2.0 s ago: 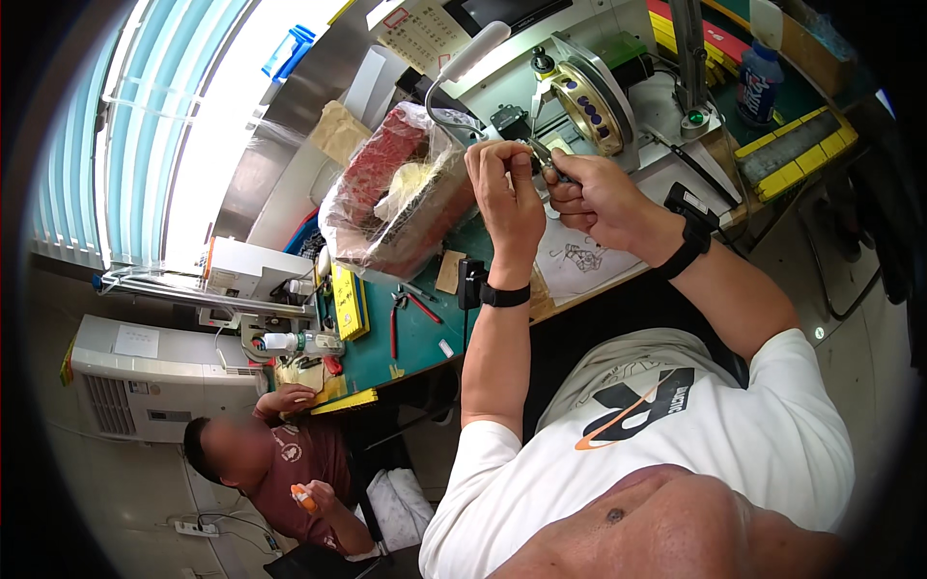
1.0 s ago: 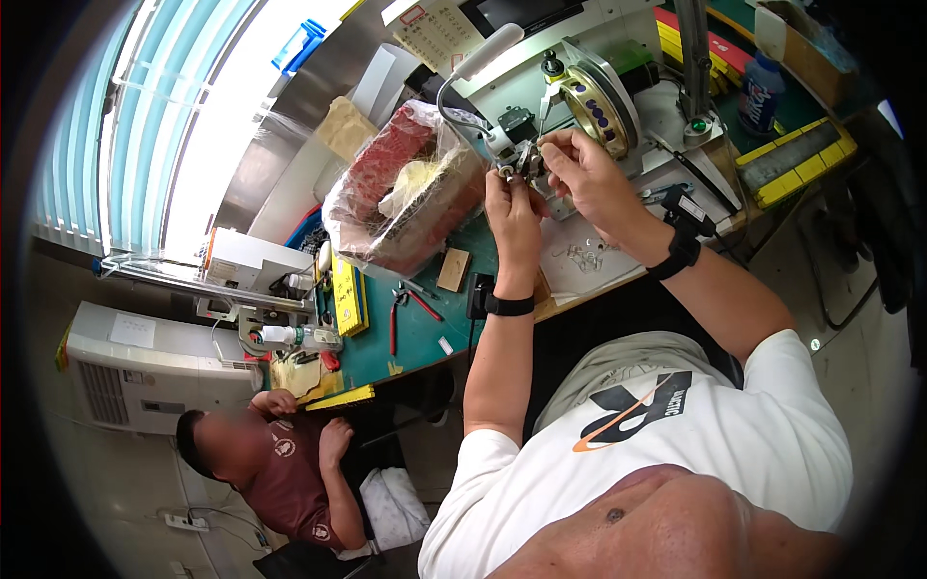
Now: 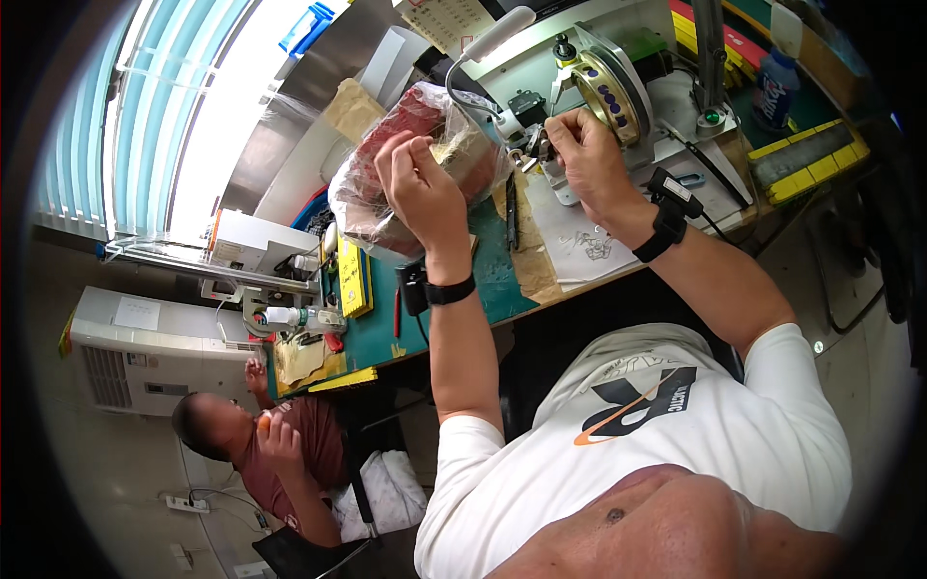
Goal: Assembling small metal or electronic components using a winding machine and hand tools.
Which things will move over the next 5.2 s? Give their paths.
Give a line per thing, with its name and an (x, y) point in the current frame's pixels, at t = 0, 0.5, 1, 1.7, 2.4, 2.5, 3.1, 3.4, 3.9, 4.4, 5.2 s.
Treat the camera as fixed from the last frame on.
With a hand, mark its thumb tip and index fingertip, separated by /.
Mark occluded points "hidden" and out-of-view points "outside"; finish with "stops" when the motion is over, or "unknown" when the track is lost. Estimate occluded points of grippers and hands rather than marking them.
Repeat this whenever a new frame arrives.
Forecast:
white glue squeeze bottle: (785, 29) (785, 29) (785, 29) (785, 29) (785, 29) (785, 29) (795, 32) hidden (694, 164) (682, 162) (833, 52)
left hand: (430, 141)/(418, 134) (442, 138)/(431, 124) (529, 155)/(542, 171) (513, 157)/(531, 172) (602, 179)/(597, 175) stops
right hand: (545, 119)/(546, 130) (550, 118)/(551, 131) (552, 118)/(553, 127) (560, 122)/(558, 133) (610, 169)/(610, 175) (609, 168)/(609, 176) (792, 36)/(811, 41) (831, 45)/(829, 44) (681, 175)/(699, 143) (669, 174)/(684, 145) (816, 46)/(816, 38)

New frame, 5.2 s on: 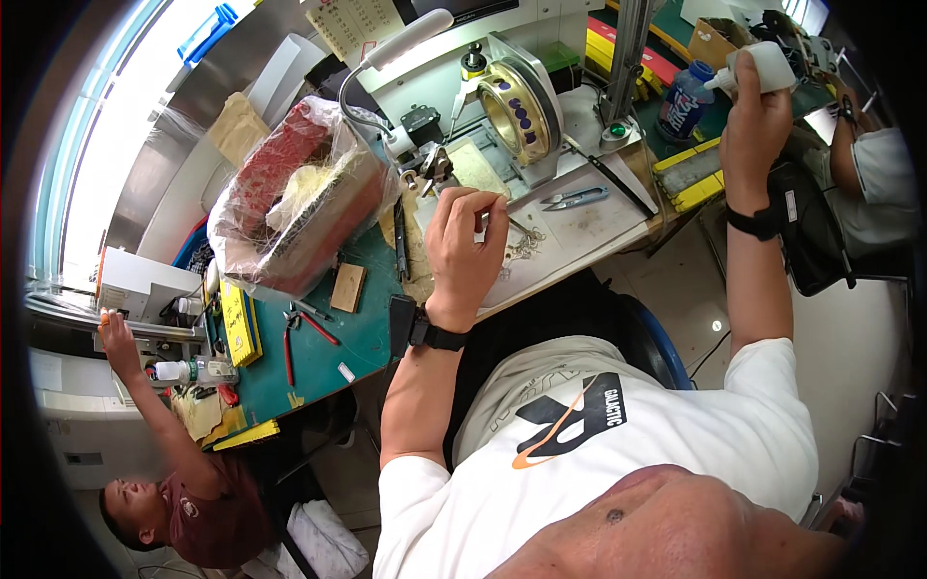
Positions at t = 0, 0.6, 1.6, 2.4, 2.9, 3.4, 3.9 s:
white glue squeeze bottle: (762, 68) (710, 46) stops
long black-handled metal blade tool: (611, 177) (611, 177) (678, 153) (592, 143) (576, 157) (544, 180) (650, 180)
right hand: (744, 62)/(742, 54) (696, 48)/(709, 42) (650, 148)/(644, 148) (628, 131)/(610, 132) (539, 169)/(549, 154) (516, 192)/(525, 175) (642, 176)/(643, 163)

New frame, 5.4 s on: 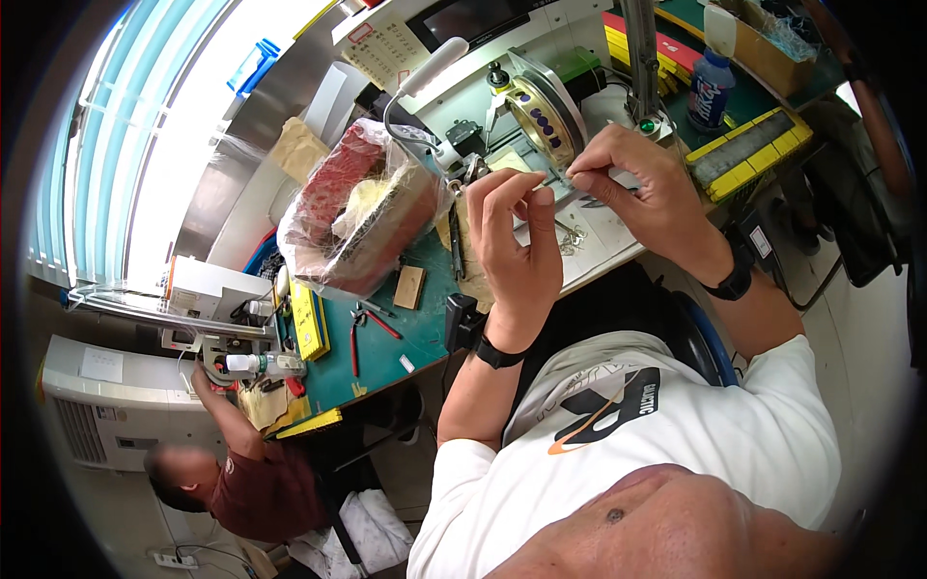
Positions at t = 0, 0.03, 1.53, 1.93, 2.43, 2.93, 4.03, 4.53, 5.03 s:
left hand: (546, 187)/(538, 175) (549, 187)/(540, 175) (408, 193)/(411, 194) (343, 241)/(346, 243) (335, 249)/(339, 248) (458, 192)/(453, 185) (573, 142)/(557, 106) (720, 325)/(729, 306) (696, 334)/(708, 298)
right hand: (578, 181)/(579, 169) (578, 182)/(580, 169) (669, 78)/(667, 63) outside unknown

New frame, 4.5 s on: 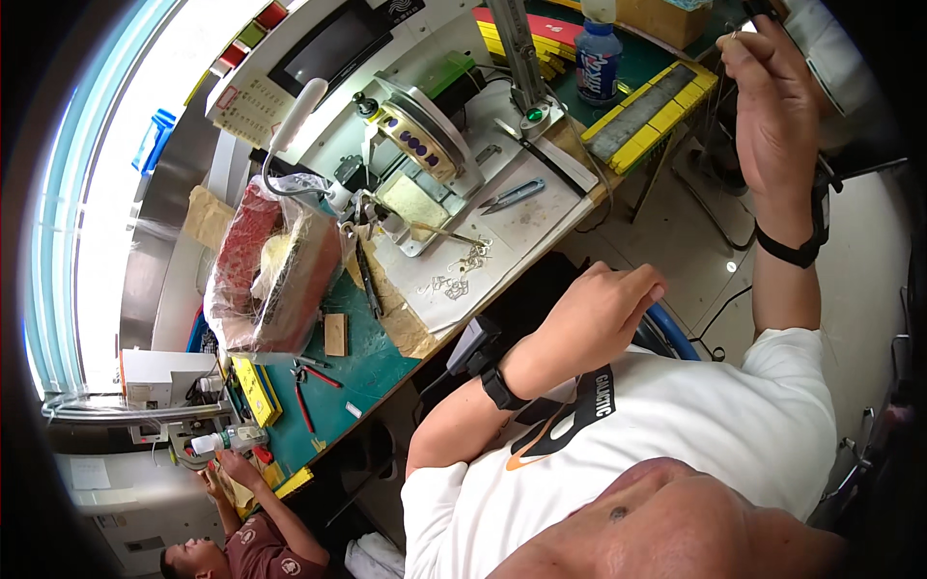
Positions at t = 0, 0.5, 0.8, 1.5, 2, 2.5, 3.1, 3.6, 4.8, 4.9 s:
left hand: (655, 300)/(660, 279) (633, 313)/(637, 273) (628, 314)/(633, 286) (514, 258)/(513, 242) (467, 258)/(465, 250) (481, 260)/(483, 252) (484, 248)/(480, 245) (382, 180)/(369, 183) (361, 192)/(354, 191) (361, 193)/(354, 191)
right hand: (735, 59)/(733, 52) (688, 123)/(693, 124) (685, 125)/(689, 123) (595, 190)/(590, 167) (515, 271)/(499, 257) (517, 269)/(504, 258) (495, 240)/(499, 241) (440, 235)/(449, 235) (371, 182)/(382, 188) (372, 184)/(382, 189)

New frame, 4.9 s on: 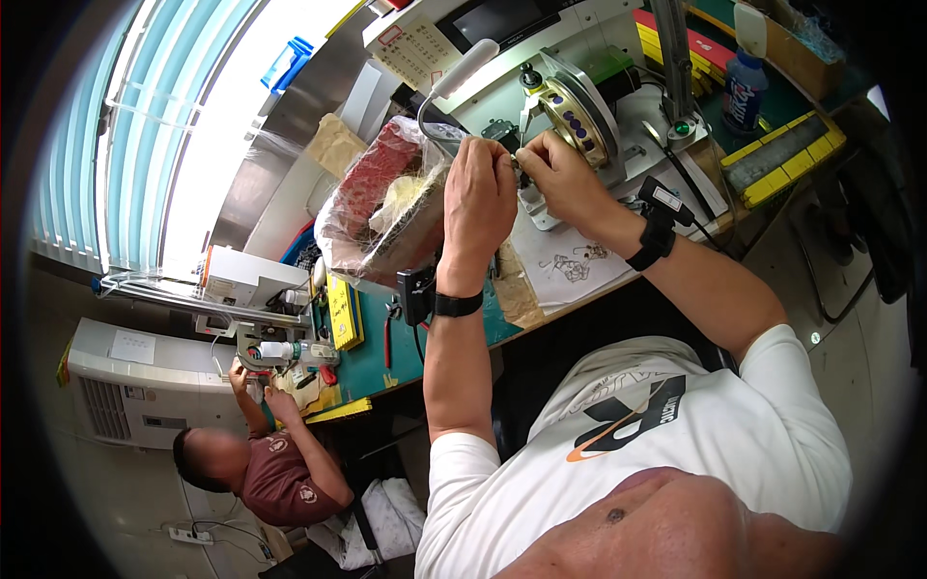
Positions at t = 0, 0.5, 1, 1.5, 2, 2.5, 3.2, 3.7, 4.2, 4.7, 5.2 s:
left hand: (506, 158)/(500, 155) (472, 167)/(474, 169) (503, 182)/(512, 186) (511, 181)/(523, 197) (507, 180)/(512, 184) (506, 183)/(508, 198) (502, 183)/(507, 194) (476, 188)/(477, 194) (620, 224)/(625, 210) (649, 328)/(638, 324) (659, 238)/(662, 230)
right hand: (516, 153)/(524, 160) (516, 150)/(531, 155) (526, 155)/(531, 160) (524, 147)/(532, 157) (521, 150)/(530, 160) (602, 153)/(603, 147) (687, 26)/(687, 29) (689, 103)/(686, 107) (621, 264)/(615, 235) (759, 165)/(765, 145) (733, 182)/(717, 166)

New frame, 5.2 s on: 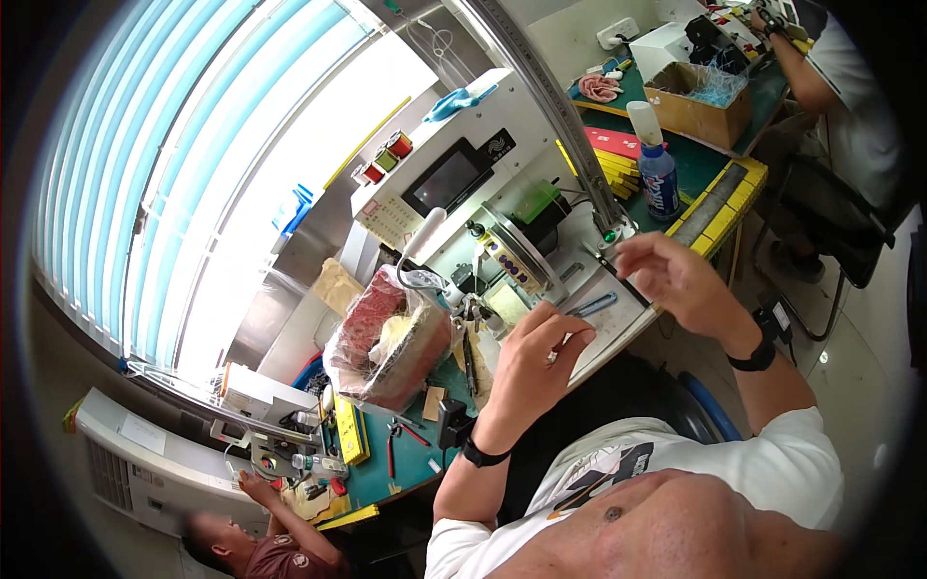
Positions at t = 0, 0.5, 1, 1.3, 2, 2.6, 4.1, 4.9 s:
left hand: (587, 337)/(586, 330) (549, 303)/(548, 298) (563, 315)/(563, 308) (545, 313)/(544, 307) (459, 312)/(460, 302) (511, 274)/(501, 264) (458, 322)/(459, 326) (463, 295)/(469, 292)
right hand: (635, 273)/(626, 262) (603, 291)/(604, 295) (581, 304)/(576, 285) (559, 307)/(564, 307) (537, 247)/(539, 247) (524, 256)/(516, 253) (629, 215)/(626, 212) (505, 325)/(500, 319)

